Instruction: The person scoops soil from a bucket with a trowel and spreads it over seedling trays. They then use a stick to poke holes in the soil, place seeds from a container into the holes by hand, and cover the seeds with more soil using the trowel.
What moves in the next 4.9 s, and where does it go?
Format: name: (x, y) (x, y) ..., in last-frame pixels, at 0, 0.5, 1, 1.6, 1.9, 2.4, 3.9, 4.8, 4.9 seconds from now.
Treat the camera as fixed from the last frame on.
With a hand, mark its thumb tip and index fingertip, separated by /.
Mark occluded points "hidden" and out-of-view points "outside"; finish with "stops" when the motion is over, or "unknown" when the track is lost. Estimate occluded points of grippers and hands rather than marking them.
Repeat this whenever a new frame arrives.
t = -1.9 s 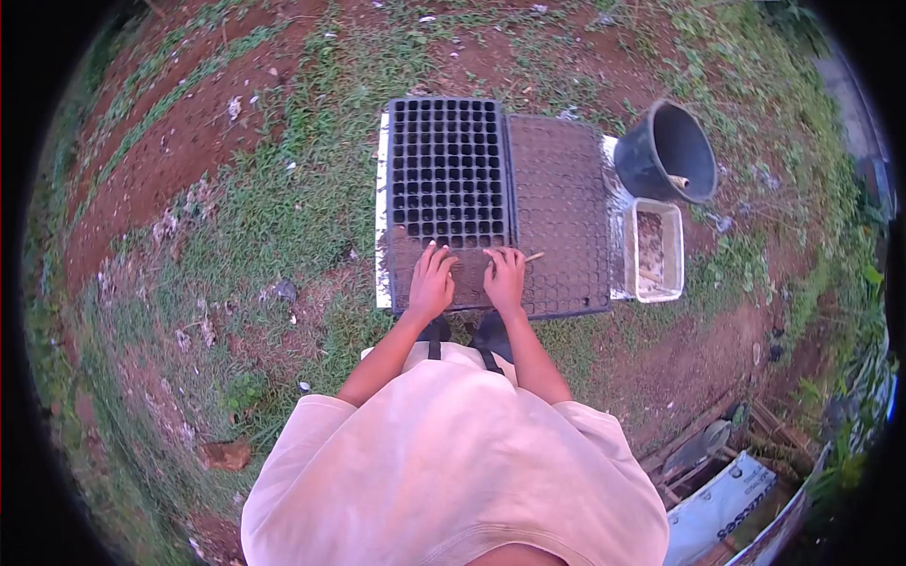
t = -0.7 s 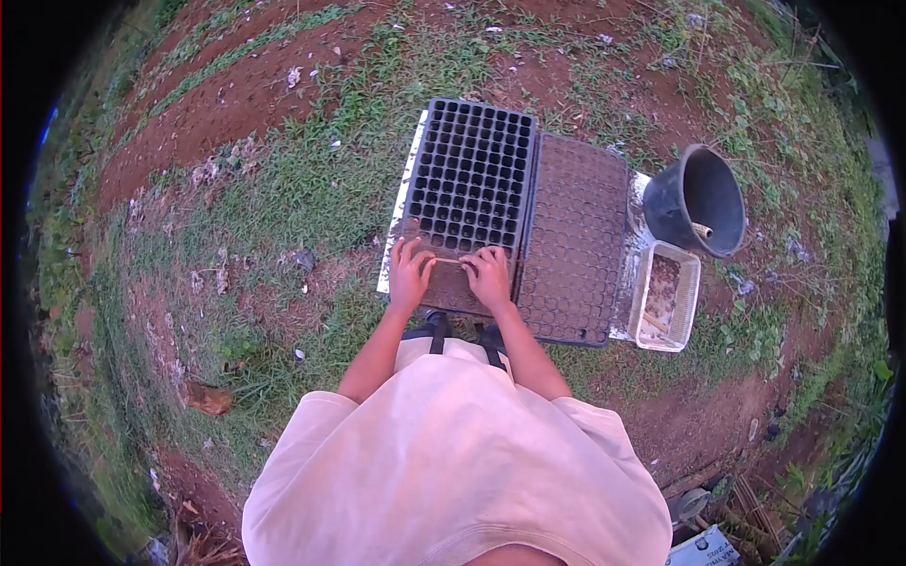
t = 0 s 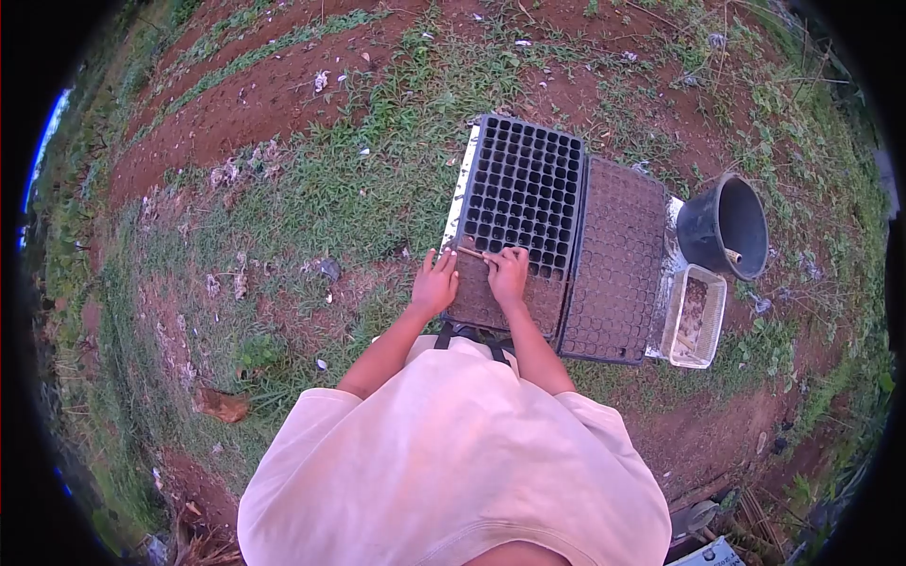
thin wooden stick: (476, 253) (475, 247) (485, 241) (494, 241) (488, 248) (511, 280) (517, 290) stops
left hand: (454, 274)/(452, 253) (451, 275)/(456, 254) (450, 276)/(456, 254) (451, 278)/(456, 254) (450, 277)/(454, 255) (473, 278)/(478, 253) (613, 284)/(613, 281) (715, 222)/(714, 194) (715, 223)/(716, 194)
right hand: (489, 260)/(486, 254) (489, 253)/(486, 249) (491, 252)/(491, 247) (495, 255)/(496, 247) (496, 259)/(496, 252) (523, 289)/(523, 284) (671, 308)/(673, 299) (720, 252)/(720, 253) (725, 257)/(726, 252)

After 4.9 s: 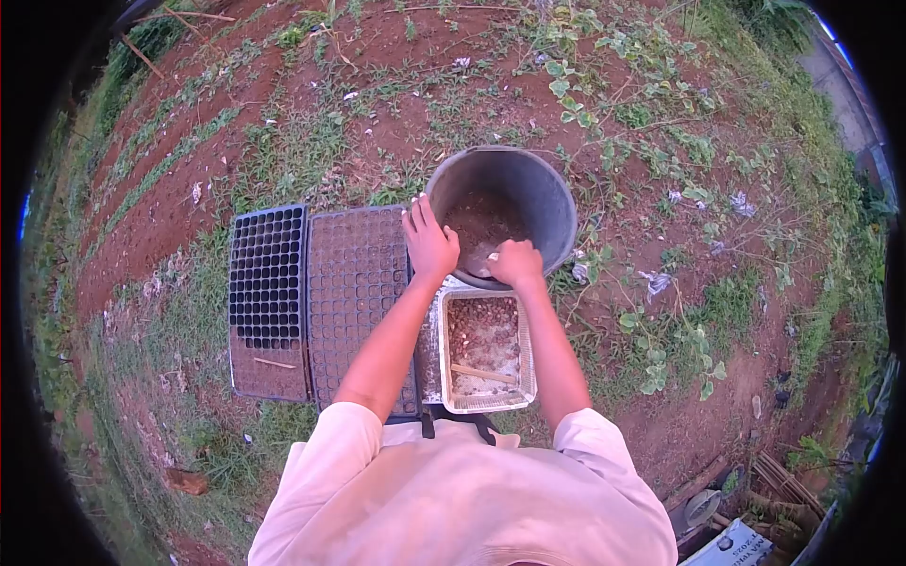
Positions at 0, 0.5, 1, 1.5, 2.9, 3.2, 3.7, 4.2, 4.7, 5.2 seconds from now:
metal trowel with pale handle: (486, 262) (494, 231) (487, 245) (498, 241) (484, 251) (468, 255) (306, 337) (239, 368) (232, 364) (226, 363)
left hand: (444, 229)/(421, 195) (444, 231)/(420, 194) (443, 230)/(420, 194) (442, 232)/(420, 198) (428, 248)/(408, 225) (385, 288)/(376, 266) (269, 351)/(256, 331) (247, 372)/(234, 354) stops
right hand: (491, 263)/(502, 254) (500, 245)/(505, 229) (494, 253)/(505, 242) (499, 250)/(506, 244) (497, 268)/(506, 257) (485, 287)/(497, 272) (328, 361)/(331, 347) (250, 382)/(254, 370) (240, 380)/(241, 368) (234, 378)/(234, 368)

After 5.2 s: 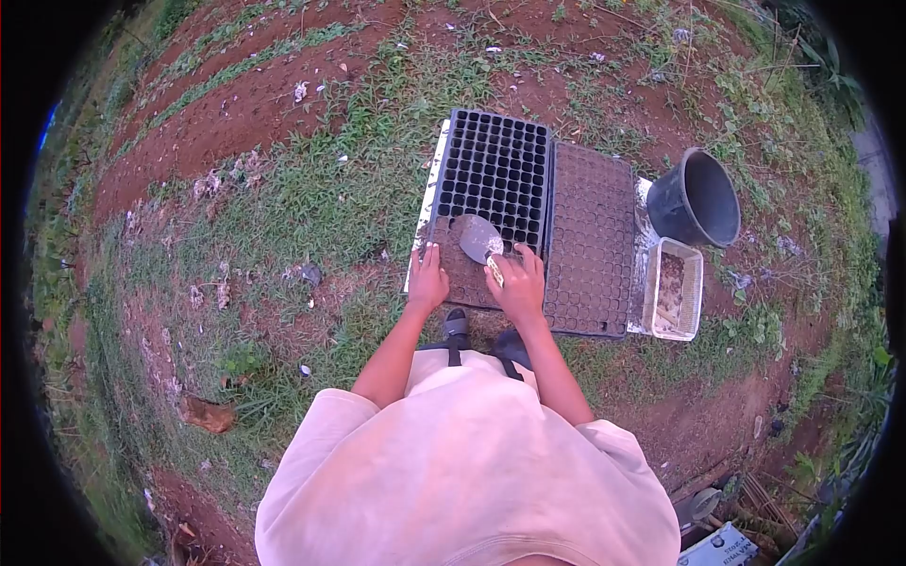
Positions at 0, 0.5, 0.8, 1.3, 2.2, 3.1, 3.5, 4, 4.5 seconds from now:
metal trowel with pale handle: (484, 249) (492, 263) (483, 253) (481, 250) (552, 243) (726, 229) (717, 213) (692, 205) (706, 208)
left hand: (441, 271)/(433, 244) (439, 269)/(435, 243) (438, 270)/(434, 245) (435, 269)/(433, 244) (484, 243)/(490, 233) (664, 207)/(667, 200) (684, 186)/(677, 161) stops
right hand: (489, 269)/(496, 256) (504, 283)/(511, 274) (493, 278)/(500, 265) (494, 279)/(500, 265) (561, 272)/(567, 263) (728, 255)/(735, 247) (721, 221)/(722, 215) (695, 208)/(694, 203) (711, 221)/(713, 215)

